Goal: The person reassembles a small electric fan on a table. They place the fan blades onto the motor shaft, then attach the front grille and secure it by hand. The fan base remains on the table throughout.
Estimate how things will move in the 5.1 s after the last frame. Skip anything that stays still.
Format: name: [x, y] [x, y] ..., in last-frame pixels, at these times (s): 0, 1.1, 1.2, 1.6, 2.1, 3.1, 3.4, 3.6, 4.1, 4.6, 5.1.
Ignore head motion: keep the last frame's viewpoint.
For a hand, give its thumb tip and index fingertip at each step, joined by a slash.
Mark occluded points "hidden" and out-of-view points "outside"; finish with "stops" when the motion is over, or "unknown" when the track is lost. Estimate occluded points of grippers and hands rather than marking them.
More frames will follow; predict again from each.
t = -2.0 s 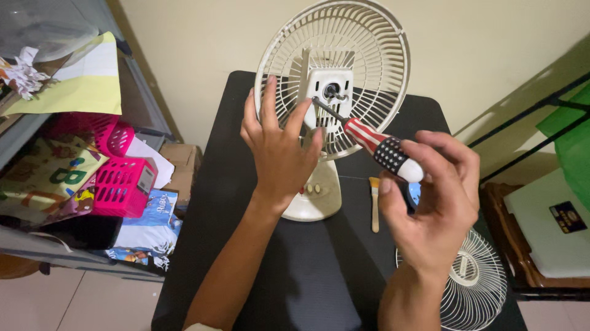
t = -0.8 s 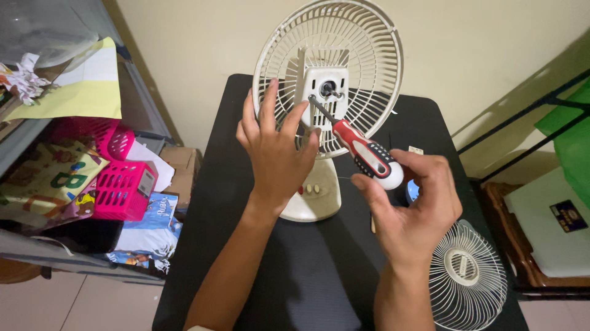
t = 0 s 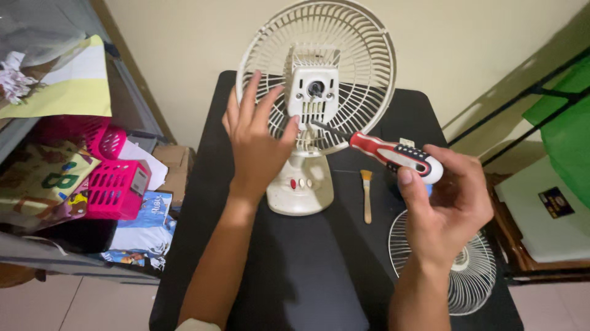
flag-patterned screwdriver: [378, 150] [323, 217] [322, 218] [321, 230] [319, 233] [319, 232] [330, 236] [323, 234] stops
round white front grille: [454, 261] [454, 261] [454, 261] [454, 261] [454, 261] [454, 261] [454, 261] [454, 261] [449, 256] [439, 264] [414, 287]
left hand: [295, 120]/[281, 89] [331, 231]/[332, 211] [324, 234]/[328, 214] [320, 241]/[327, 226] [328, 244]/[335, 232] [334, 238]/[336, 221] [354, 256]/[353, 232] [392, 294]/[398, 255] [442, 304]/[426, 231] [430, 324]/[430, 258] outside/[406, 293]
right hand: [408, 168]/[430, 158] [353, 208]/[351, 199] [350, 213]/[349, 205] [355, 236]/[351, 219] [340, 237]/[342, 220] [340, 226]/[343, 213] [372, 241]/[377, 223] [421, 270]/[433, 251] [469, 272]/[501, 261] [460, 289]/[497, 274] [446, 326]/[479, 303]

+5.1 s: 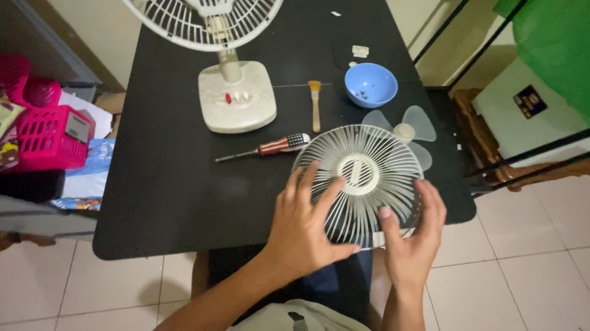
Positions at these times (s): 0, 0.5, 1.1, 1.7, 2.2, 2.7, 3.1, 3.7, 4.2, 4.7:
round white front grille: [358, 180] [200, 188] [170, 180] [167, 183] stops
translucent three-blade fan propeller: [404, 133] [404, 133] [404, 133] [404, 133] [414, 147] [392, 94] outside outside outside outside
white desk fan body with rear grille: [221, 37] [221, 37] [221, 37] [221, 37] [221, 37] [221, 37] [221, 37] [231, 13] [230, 4] [232, 3]
left hand: [353, 249]/[341, 178] [216, 255]/[178, 198] [187, 239]/[148, 182] [327, 207]/[328, 173] [357, 194]/[362, 172] [298, 80]/[299, 61] outside outside/[113, 5] outside outside
right hand: [386, 209]/[417, 183] [231, 219]/[243, 178] [200, 220]/[213, 171] [346, 178]/[369, 150] [405, 153]/[416, 137] [372, 101]/[396, 74] [245, 6]/outside outside outside outside

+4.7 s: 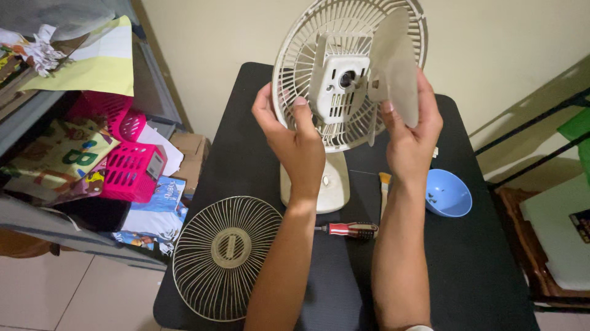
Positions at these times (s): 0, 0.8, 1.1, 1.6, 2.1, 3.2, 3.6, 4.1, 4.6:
translucent three-blade fan propeller: [389, 81] [362, 91] [368, 93] [362, 90] [366, 93] [361, 96] [362, 94] [364, 89] [362, 94]
left hand: [298, 101]/[278, 85] [286, 100]/[278, 77] [283, 99]/[275, 76] [280, 100]/[276, 78] [279, 101]/[274, 79] [278, 100]/[273, 75] [279, 98]/[276, 75] [282, 99]/[277, 72] [279, 99]/[274, 76]
right hand: [383, 100]/[407, 68] [361, 112]/[365, 80] [346, 104]/[377, 73] [346, 105]/[373, 68] [349, 93]/[386, 105] [354, 100]/[392, 104] [364, 99]/[386, 108] [369, 111]/[367, 89] [429, 130]/[440, 139]

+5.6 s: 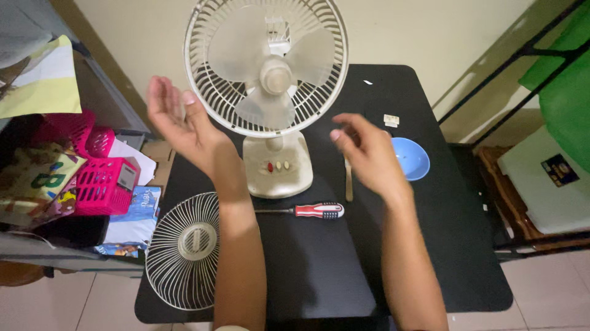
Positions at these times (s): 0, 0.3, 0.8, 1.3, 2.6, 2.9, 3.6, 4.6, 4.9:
round white front grille: [195, 246] [195, 246] [195, 246] [197, 247] [274, 64] [270, 68] [268, 64] [265, 59] [263, 60]
left hand: [187, 94]/[158, 79] [265, 130]/[253, 110] [255, 232]/[252, 210] [168, 258]/[144, 242] [230, 91]/[175, 55] [231, 84]/[176, 47] [230, 76]/[182, 44] [231, 72]/[182, 38] [228, 74]/[163, 45]
right hand: [335, 137]/[337, 123] [297, 180]/[297, 169] [260, 225]/[259, 208] [238, 246]/[249, 218] [326, 84]/[365, 44] [323, 80]/[353, 50] [322, 75]/[347, 48] [319, 72]/[346, 45] [317, 73]/[344, 47]

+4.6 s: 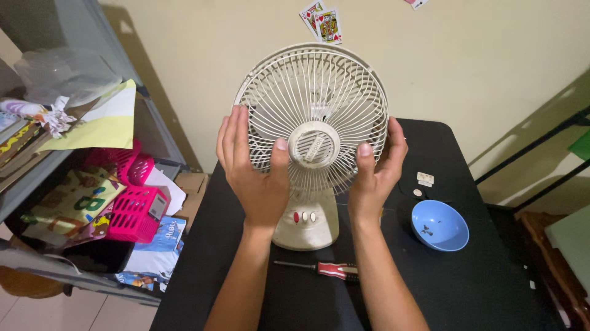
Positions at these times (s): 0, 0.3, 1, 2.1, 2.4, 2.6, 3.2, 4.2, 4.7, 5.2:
left hand: [282, 141]/[243, 110] [278, 143]/[226, 114] [284, 134]/[231, 107] [287, 138]/[244, 109] [284, 136]/[246, 110] [284, 139]/[243, 112] [288, 139]/[243, 113] [274, 139]/[247, 119] [252, 145]/[239, 118] [258, 142]/[236, 125]
right hand: [364, 146]/[391, 120] [361, 146]/[388, 121] [365, 142]/[392, 121] [374, 145]/[396, 118] [368, 150]/[402, 120] [362, 149]/[399, 119] [366, 150]/[401, 122] [362, 155]/[403, 121] [351, 151]/[393, 123] [326, 163]/[396, 126]

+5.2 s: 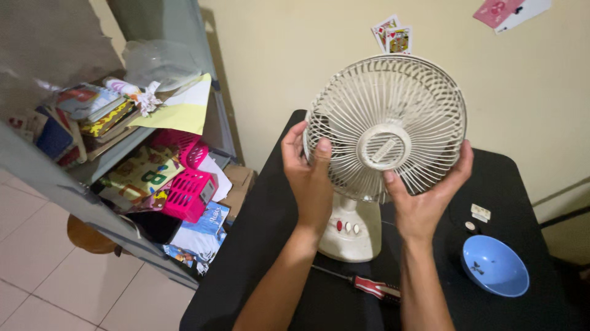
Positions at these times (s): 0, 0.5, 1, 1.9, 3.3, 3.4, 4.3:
round white front grille: [384, 136] [384, 137] [387, 132] [388, 124] [396, 122] [395, 118] [399, 120]
left hand: [325, 139]/[307, 122] [313, 141]/[297, 122] [310, 136]/[306, 113] [310, 134]/[329, 119] [330, 151]/[336, 128] [332, 148]/[335, 128] [338, 153]/[332, 129]
right hand: [384, 171]/[465, 147] [388, 170]/[463, 146] [398, 166]/[463, 144] [369, 197]/[478, 144] [380, 192]/[478, 133] [380, 188]/[474, 133] [351, 186]/[445, 154]

